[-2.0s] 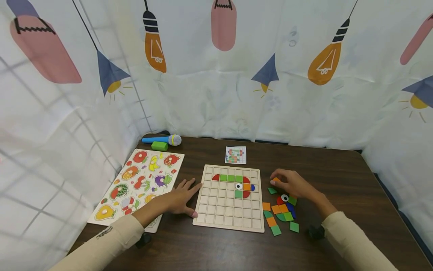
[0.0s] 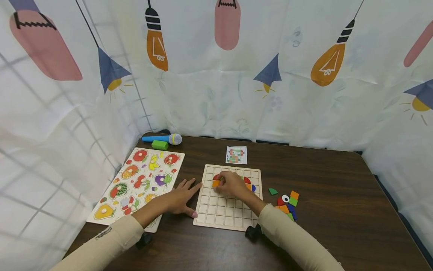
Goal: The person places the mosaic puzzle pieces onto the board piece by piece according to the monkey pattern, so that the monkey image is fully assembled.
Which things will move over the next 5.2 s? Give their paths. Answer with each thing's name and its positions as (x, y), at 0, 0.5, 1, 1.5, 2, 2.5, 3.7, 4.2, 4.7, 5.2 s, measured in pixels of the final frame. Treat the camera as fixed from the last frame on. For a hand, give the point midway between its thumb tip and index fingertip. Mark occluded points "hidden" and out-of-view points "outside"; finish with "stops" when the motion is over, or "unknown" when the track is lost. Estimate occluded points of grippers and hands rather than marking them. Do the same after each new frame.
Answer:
blue semicircle tile: (294, 215) (294, 215) (294, 215) (294, 215) (294, 215) (294, 215) (295, 215) (296, 214) (293, 211) (257, 191)
right hand: (208, 187) (209, 187) (209, 187) (217, 183) (254, 188) (281, 210) (290, 217) (290, 218) (285, 214) (249, 196)

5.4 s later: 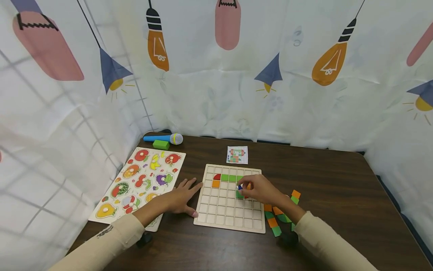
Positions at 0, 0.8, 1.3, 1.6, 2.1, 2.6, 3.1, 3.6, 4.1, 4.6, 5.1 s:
blue semicircle tile: (240, 187) (212, 181) stops
right hand: (232, 191) (202, 184) (204, 185) (203, 184) (204, 183) (233, 179) (259, 192) (273, 198) (283, 198) (275, 203) (273, 199)

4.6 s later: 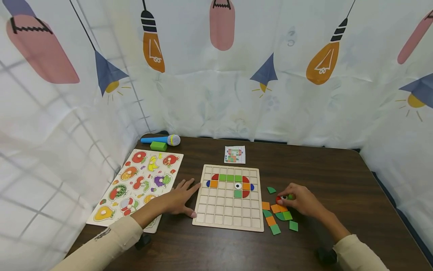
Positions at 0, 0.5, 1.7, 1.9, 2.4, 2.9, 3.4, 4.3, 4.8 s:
red quarter-circle tile: (279, 199) (277, 196) (275, 194) (274, 194) (274, 194) (253, 186) (219, 190) (214, 191) (213, 191)
right hand: (273, 202) (271, 198) (269, 197) (269, 196) (267, 197) (244, 190) (211, 194) (208, 195) (216, 191)

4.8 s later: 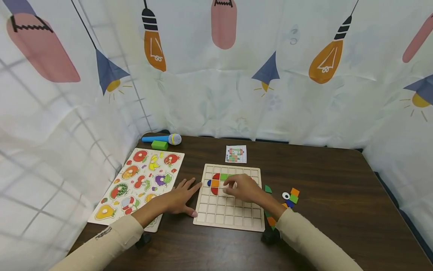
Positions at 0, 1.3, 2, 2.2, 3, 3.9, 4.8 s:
light green square tile: hidden (294, 198) (296, 200) (297, 201) (277, 192) (242, 191) (224, 190)
right hand: (217, 191) (290, 202) (289, 203) (290, 203) (267, 195) (233, 194) (216, 194)

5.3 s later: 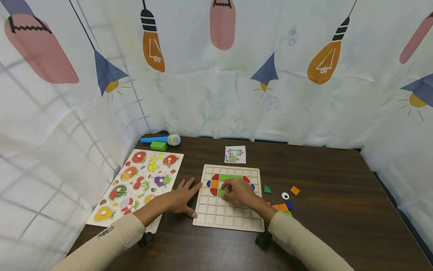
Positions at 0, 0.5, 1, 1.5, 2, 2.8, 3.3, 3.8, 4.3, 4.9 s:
round black-and-white eye tile: (286, 196) (286, 196) (286, 196) (285, 195) (286, 195) (259, 191) (237, 188) (224, 184) stops
right hand: (214, 196) (223, 191) (267, 192) (279, 197) (279, 197) (250, 194) (227, 192) (216, 187) stops

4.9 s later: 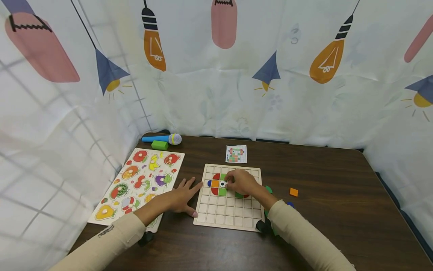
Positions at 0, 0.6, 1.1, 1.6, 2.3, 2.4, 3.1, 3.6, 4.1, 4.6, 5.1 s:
orange square tile: (294, 192) (294, 192) (294, 192) (294, 192) (294, 192) (291, 190) (264, 190) (240, 197) (225, 201) (221, 200) (221, 200)
right hand: (218, 187) (235, 181) (268, 188) (288, 192) (286, 193) (284, 191) (256, 193) (234, 200) (219, 204) stops

